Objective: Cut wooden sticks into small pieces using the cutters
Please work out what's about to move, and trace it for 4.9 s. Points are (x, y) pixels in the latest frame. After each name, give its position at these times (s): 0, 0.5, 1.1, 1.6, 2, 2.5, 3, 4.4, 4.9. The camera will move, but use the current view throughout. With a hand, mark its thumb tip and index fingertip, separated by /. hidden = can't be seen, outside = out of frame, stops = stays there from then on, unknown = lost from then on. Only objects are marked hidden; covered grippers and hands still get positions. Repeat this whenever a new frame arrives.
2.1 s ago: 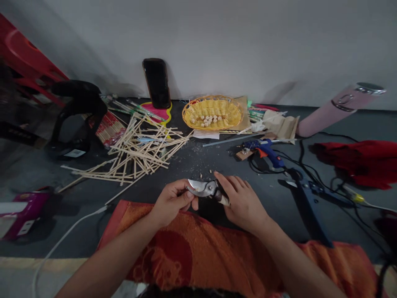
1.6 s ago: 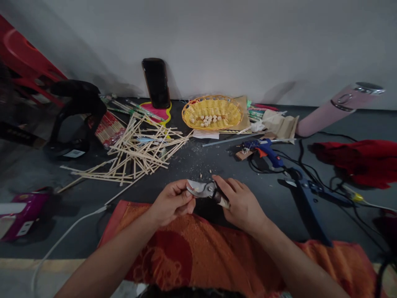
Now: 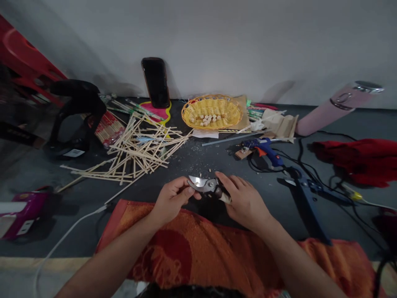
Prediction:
pruning shears with red and cream handles: (215, 188) (214, 190) (215, 193) (214, 189) (230, 174) (230, 176) (233, 178) stops
short wooden stick: (188, 185) (187, 186) (188, 195) (187, 189) (189, 182) (198, 192) (205, 200) stops
left hand: (194, 187)/(195, 192) (193, 188)/(196, 193) (196, 199)/(196, 204) (195, 191)/(194, 197) (188, 183)/(188, 190) (199, 192)/(199, 195) (202, 203)/(203, 207) (202, 199)/(206, 201) (204, 201)/(205, 202)
right hand: (227, 196)/(217, 174) (223, 196)/(214, 178) (226, 195)/(214, 176) (226, 194)/(214, 175) (233, 184)/(232, 163) (228, 184)/(231, 176) (209, 205)/(213, 213) (214, 200)/(206, 195) (212, 203)/(207, 199)

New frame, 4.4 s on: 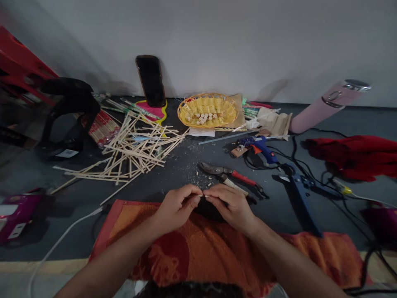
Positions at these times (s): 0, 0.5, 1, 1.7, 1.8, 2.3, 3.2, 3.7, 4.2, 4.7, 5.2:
pruning shears with red and cream handles: (228, 175) (228, 175) (228, 175) (228, 175) (227, 174) (225, 179) (219, 182) (217, 180) (216, 181) (214, 181) (212, 180)
short wooden stick: (201, 195) (201, 197) (198, 196) (184, 181) (184, 181) (182, 180) stops
left hand: (199, 197)/(203, 199) (201, 199)/(202, 200) (203, 200)/(202, 201) (193, 184)/(193, 183) (192, 184)/(192, 184) (191, 182)/(190, 184) (188, 181)/(187, 184) (188, 182)/(188, 186) (189, 183)/(189, 189) (188, 181)/(187, 188) (186, 181)/(185, 185)
right hand: (210, 198)/(202, 193) (209, 200)/(203, 197) (207, 201)/(204, 202) (228, 184)/(232, 181) (229, 180)/(232, 180) (222, 186)/(221, 182) (225, 186)/(219, 186) (228, 187)/(219, 181) (227, 188)/(217, 180) (224, 189)/(214, 182) (223, 190)/(213, 181)

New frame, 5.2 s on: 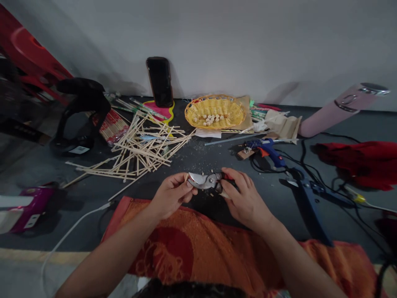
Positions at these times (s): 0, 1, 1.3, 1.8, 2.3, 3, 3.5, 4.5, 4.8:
pruning shears with red and cream handles: (219, 181) (219, 182) (220, 185) (218, 188) (219, 187) (217, 190) (226, 179) (217, 188) (220, 184)
left hand: (193, 181)/(192, 185) (193, 183)/(193, 187) (193, 184)/(192, 188) (193, 185)/(193, 189) (194, 186)/(193, 190) (195, 190)/(194, 193) (197, 190)/(196, 190) (196, 187)/(195, 188) (197, 186)/(195, 187)
right hand: (229, 192)/(219, 183) (230, 193)/(220, 184) (234, 195)/(223, 180) (233, 194)/(218, 174) (234, 194)/(219, 174) (231, 198)/(215, 178) (236, 190)/(228, 165) (234, 194)/(218, 174) (234, 192)/(221, 172)

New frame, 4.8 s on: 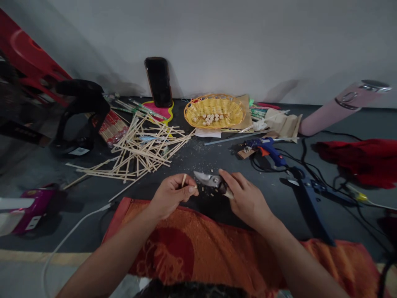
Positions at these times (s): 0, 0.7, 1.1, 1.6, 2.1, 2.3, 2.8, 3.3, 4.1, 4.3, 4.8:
short wooden stick: (184, 180) (190, 180) (189, 176) (189, 180) (191, 182) (190, 182) (190, 183) (191, 183) (192, 186) (194, 186) (193, 181)
left hand: (196, 186)/(194, 187) (194, 180)/(198, 183) (192, 177)/(193, 179) (193, 179)/(193, 181) (195, 183)/(197, 185) (196, 184)/(197, 187) (196, 184)/(198, 189) (196, 184)/(198, 189) (195, 185)/(196, 192) (194, 184)/(196, 192) (194, 182)/(197, 184)
right hand: (234, 191)/(221, 171) (235, 191)/(224, 168) (234, 189)/(226, 168) (237, 191)/(227, 187) (234, 192)/(224, 182) (233, 193)/(223, 183) (233, 193)/(222, 183) (231, 191)/(222, 184) (230, 195)/(216, 175) (231, 195)/(216, 175) (231, 192)/(226, 182)

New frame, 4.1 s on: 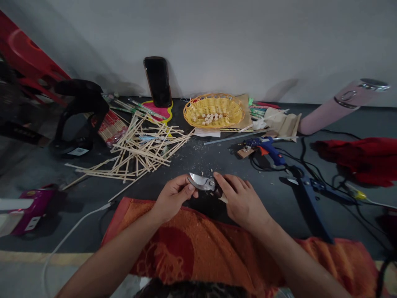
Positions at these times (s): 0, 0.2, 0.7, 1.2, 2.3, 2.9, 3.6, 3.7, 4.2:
pruning shears with red and cream handles: (215, 186) (215, 185) (223, 179) (218, 182) (218, 184) stops
left hand: (194, 184)/(196, 191) (194, 184)/(196, 191) (194, 181)/(197, 184) (194, 182)/(194, 183) (195, 184)/(194, 187) stops
right hand: (230, 194)/(215, 174) (231, 194)/(216, 175) (231, 191)/(225, 181) (232, 194)/(221, 185) (228, 191)/(223, 189) (229, 192)/(221, 188) (229, 194)/(220, 188) (229, 194)/(221, 188) (229, 192)/(219, 175)

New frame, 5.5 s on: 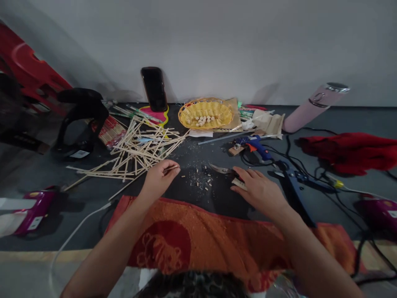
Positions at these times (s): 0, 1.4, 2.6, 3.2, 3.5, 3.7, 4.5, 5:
pruning shears with red and cream handles: (233, 175) (245, 174) stops
short wooden stick: (174, 167) (200, 185) (202, 182) (201, 185) (203, 188) (202, 182) stops
left hand: (180, 170)/(180, 169) (204, 187)/(204, 181) (201, 183)/(203, 188) (200, 187)/(201, 192) (202, 189)/(202, 196) (202, 183)/(202, 190) (201, 187)/(205, 183) (200, 183)/(201, 186)
right hand: (235, 186)/(236, 169) (210, 183)/(208, 187) (207, 183)/(205, 184) (207, 185)/(204, 188) (208, 186)/(206, 192) (209, 184)/(206, 185) (208, 182)/(207, 187) (207, 184)/(206, 187)

